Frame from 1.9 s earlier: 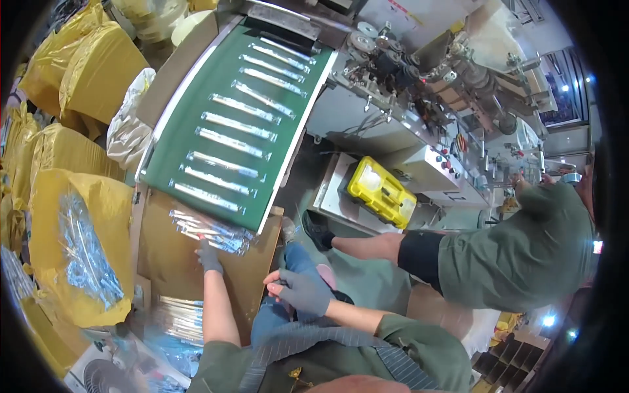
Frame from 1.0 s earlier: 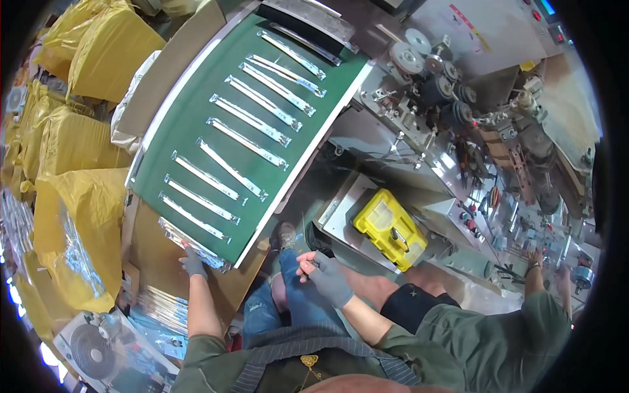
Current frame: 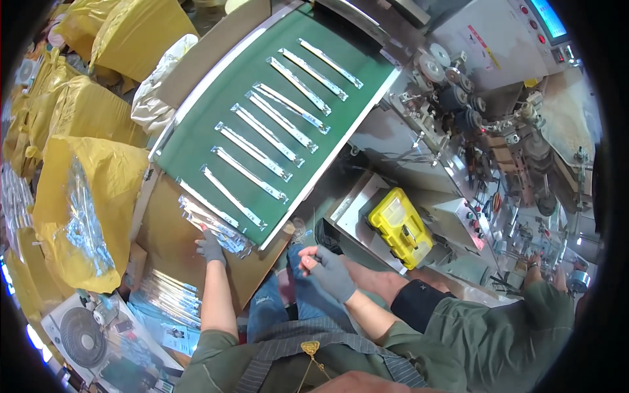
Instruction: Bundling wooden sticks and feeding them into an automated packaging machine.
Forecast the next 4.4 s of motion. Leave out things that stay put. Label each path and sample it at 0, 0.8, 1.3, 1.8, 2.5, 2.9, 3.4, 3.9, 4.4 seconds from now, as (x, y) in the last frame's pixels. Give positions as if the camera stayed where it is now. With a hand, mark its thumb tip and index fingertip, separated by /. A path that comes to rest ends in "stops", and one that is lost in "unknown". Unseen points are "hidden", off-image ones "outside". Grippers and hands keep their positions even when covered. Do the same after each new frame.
large bundle of wrapped chopsticks: (213, 226) (216, 212) (219, 225) (233, 251) (211, 319) (130, 350) (136, 345) stops
left hand: (206, 236)/(193, 229) (194, 232)/(201, 235) (202, 232)/(199, 229) (222, 259)/(227, 252) (207, 336)/(204, 322) (124, 363)/(124, 359) (134, 352)/(131, 355) (186, 311)/(176, 310) (222, 306)/(210, 301)
right hand: (307, 258)/(302, 253) (219, 233)/(219, 200) (214, 222)/(228, 198) (222, 263)/(222, 257) (219, 350)/(206, 327) (135, 365)/(124, 352) (144, 351)/(134, 341) (234, 313)/(234, 304) (272, 306)/(276, 295)

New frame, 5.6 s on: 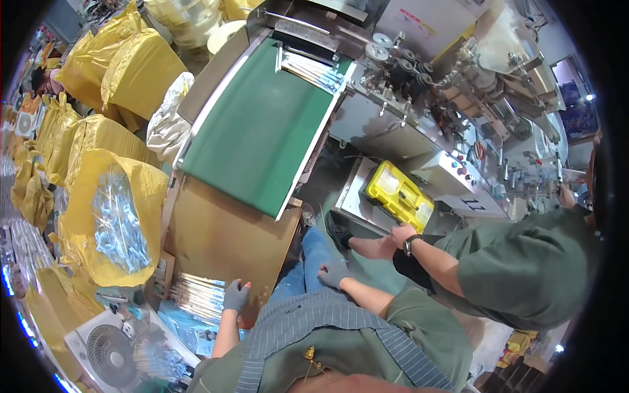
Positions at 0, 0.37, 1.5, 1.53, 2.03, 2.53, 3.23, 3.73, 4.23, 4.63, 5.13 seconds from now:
single wrapped chopstick pair: (279, 57) (279, 57) (279, 57) (279, 57) (279, 57) (279, 57) (219, 142) (182, 187) (216, 241) (232, 232) (226, 232)
left hand: (248, 284)/(240, 281) (256, 229)/(243, 218) (258, 196)/(234, 184) (258, 197)/(234, 185) (247, 217)/(225, 205) (220, 162)/(211, 158) (216, 161)/(209, 158) (179, 195)/(183, 196) (225, 238)/(225, 238) (239, 233)/(241, 237) (237, 233)/(236, 240)
right hand: (318, 272)/(322, 269) (328, 228)/(334, 214) (299, 106)/(298, 96) (292, 100)/(290, 88) (239, 105)/(245, 104) (326, 254)/(324, 246) (330, 281)/(330, 276) (332, 279)/(333, 275) (334, 285)/(333, 282) (340, 289)/(340, 284) (335, 273)/(334, 270)

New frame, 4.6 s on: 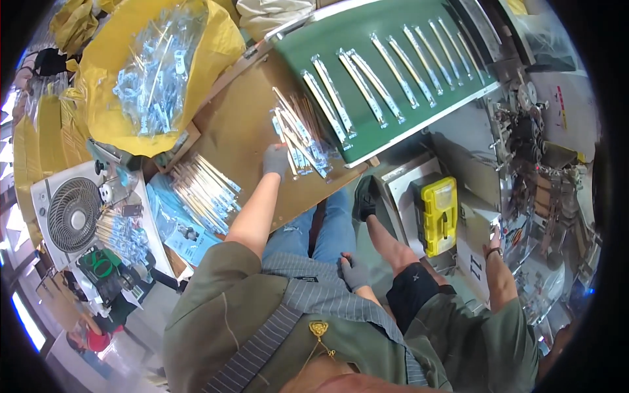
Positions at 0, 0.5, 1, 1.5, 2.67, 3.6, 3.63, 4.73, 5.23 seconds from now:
small handful of wrapped chopsticks: (298, 136) (298, 136) (298, 136) (298, 136) (300, 130) (257, 155) (257, 158) (266, 193) (260, 174)
left hand: (286, 146)/(284, 150) (285, 145)/(278, 151) (227, 197)/(213, 200) (211, 203)/(201, 206) (321, 146)/(299, 143) (266, 157)/(276, 154) (265, 160)/(275, 157) (279, 208)/(282, 211) (271, 195)/(275, 196)
right hand: (344, 261)/(345, 256) (354, 248)/(354, 243) (348, 227)/(348, 220) (294, 246)/(297, 239) (349, 225)/(348, 219) (306, 190)/(307, 184) (304, 185)/(305, 179) (299, 152)/(302, 152) (314, 143)/(309, 147)

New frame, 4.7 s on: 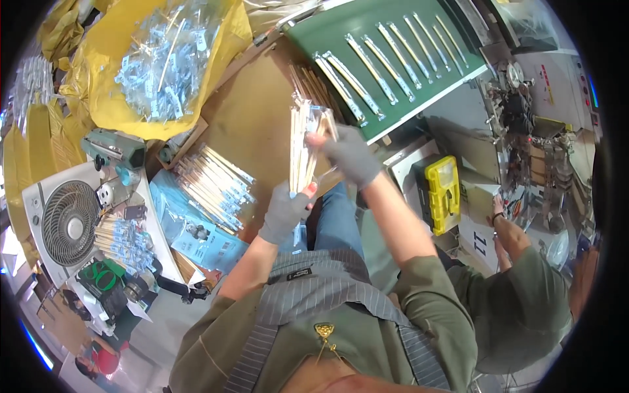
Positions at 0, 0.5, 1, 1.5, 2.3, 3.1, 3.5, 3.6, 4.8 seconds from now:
small handful of wrapped chopsticks: (303, 167) (300, 146) (289, 144) (263, 146) (292, 147) (287, 150) (293, 159) (274, 161) (282, 172)
bunch of bare wooden chopsticks: hidden hidden (327, 129) (387, 87) (346, 122) (357, 108) (350, 89) (355, 92) (413, 90)
left hand: (310, 185)/(312, 190) (303, 171)/(304, 175) (298, 166)/(308, 173) (279, 174)/(279, 179) (299, 184)/(298, 188) (297, 166)/(300, 180) (296, 171)/(301, 188) (274, 163)/(288, 180) (295, 177)/(293, 191)
right hand: (329, 127)/(329, 129) (348, 115)/(342, 121) (316, 133)/(317, 139) (421, 67)/(410, 70) (344, 104)/(341, 105) (364, 87)/(359, 91) (322, 88)/(322, 95) (332, 82)/(332, 89) (410, 67)/(401, 69)

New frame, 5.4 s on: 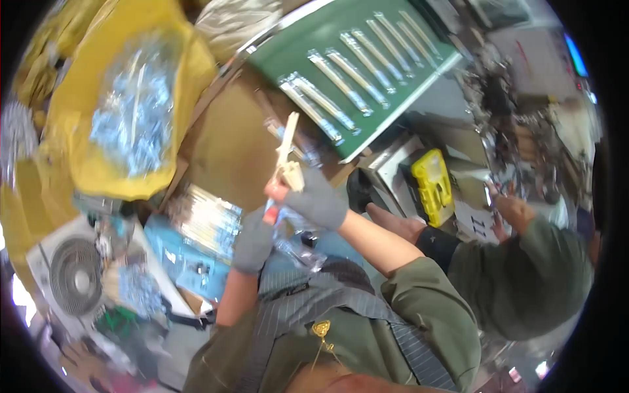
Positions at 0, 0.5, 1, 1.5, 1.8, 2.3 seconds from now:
small handful of wrapped chopsticks: (275, 201) (59, 129) hidden hidden hidden hidden
bunch of bare wooden chopsticks: (291, 172) (402, 149) (378, 231) (402, 222) (407, 226) (571, 191)
handful of wrapped chopsticks: (290, 138) (290, 138) (290, 138) (274, 146) (251, 140) (234, 131)
left hand: (276, 210)/(284, 222) (76, 142)/(71, 138) (190, 113)/(182, 109) (276, 128)/(267, 136) (252, 129)/(247, 139) (232, 119)/(235, 122)
right hand: (272, 192)/(272, 187) (425, 126)/(414, 128) (378, 206)/(377, 208) (399, 204)/(394, 207) (410, 202)/(402, 205) (580, 187)/(577, 180)

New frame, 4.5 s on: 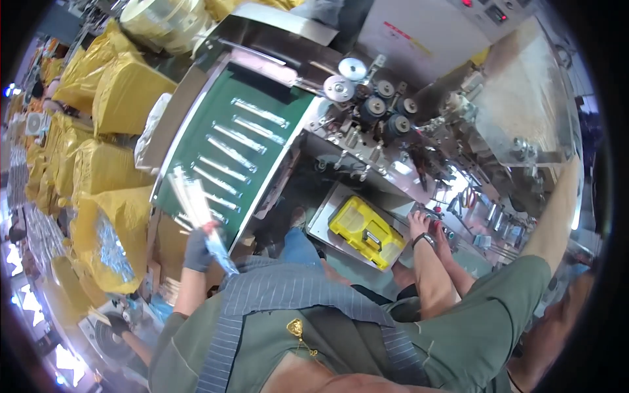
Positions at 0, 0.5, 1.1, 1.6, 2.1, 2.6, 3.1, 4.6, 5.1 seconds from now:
handful of wrapped chopsticks: (201, 218) (220, 257) (181, 287) (177, 288) (165, 287) (158, 283) (163, 276) (171, 230) (170, 265)
bunch of bare wooden chopsticks: hidden hidden hidden hidden (183, 282) (183, 285) (231, 254) (231, 186) (202, 251)
left hand: (207, 228)/(214, 222) (232, 279)/(238, 267) (198, 310)/(202, 308) (192, 307)/(196, 307) (183, 301)/(188, 301) (181, 296)/(188, 301) (181, 299)/(184, 302) (190, 249)/(198, 250) (192, 286)/(196, 289)
right hand: (392, 229)/(395, 218) (231, 239)/(236, 228) (195, 310)/(198, 304) (192, 279)/(192, 275) (180, 267)/(183, 267) (173, 284)/(180, 282) (235, 236)/(230, 237) (225, 197)/(230, 196) (186, 251)/(191, 249)

